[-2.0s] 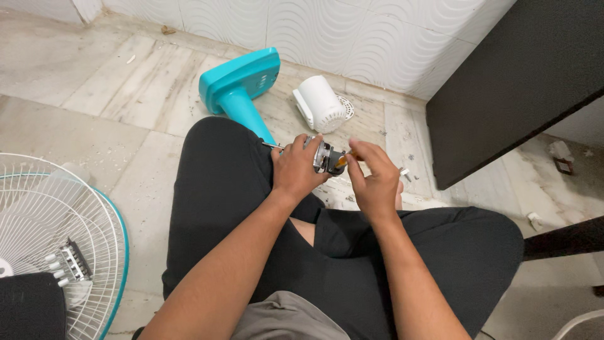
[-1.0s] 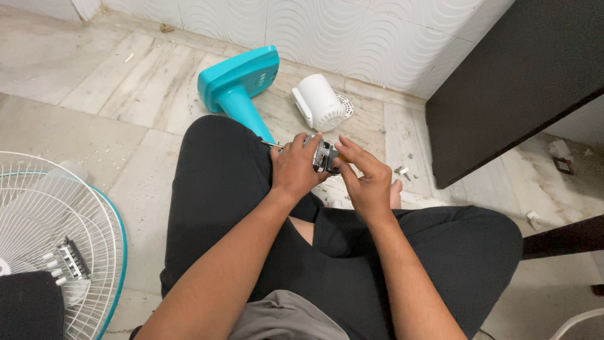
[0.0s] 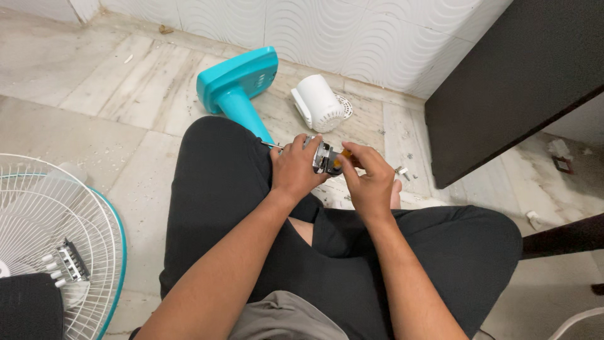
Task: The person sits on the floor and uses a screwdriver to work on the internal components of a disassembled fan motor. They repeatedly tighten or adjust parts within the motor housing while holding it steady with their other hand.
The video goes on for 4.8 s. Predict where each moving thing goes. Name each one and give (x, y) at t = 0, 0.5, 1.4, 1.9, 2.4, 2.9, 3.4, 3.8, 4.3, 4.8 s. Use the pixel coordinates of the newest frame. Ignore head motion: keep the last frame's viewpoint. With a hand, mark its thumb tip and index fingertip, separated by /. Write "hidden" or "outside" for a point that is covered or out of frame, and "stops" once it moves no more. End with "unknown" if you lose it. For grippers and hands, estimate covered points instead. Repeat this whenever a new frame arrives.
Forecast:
yellow-handled screwdriver: (343, 157) (347, 156) (344, 156) (354, 154) (366, 164) (362, 169) (359, 170) (363, 160) (352, 160) (351, 159)
left hand: (329, 179)/(320, 136) (329, 177)/(319, 136) (329, 177)/(319, 136) (328, 173)/(317, 134) (330, 172)/(316, 131) (323, 169)/(315, 132) (322, 169)/(313, 128) (326, 176)/(320, 130) (329, 170)/(319, 132) (329, 171)/(321, 132)
right hand: (342, 158)/(346, 142) (348, 156)/(350, 138) (344, 157)/(346, 138) (360, 151)/(369, 143) (380, 159)/(386, 157) (375, 165)/(380, 161) (373, 168)/(376, 164) (365, 158)/(380, 150) (351, 159)/(364, 154) (350, 160)/(360, 153)

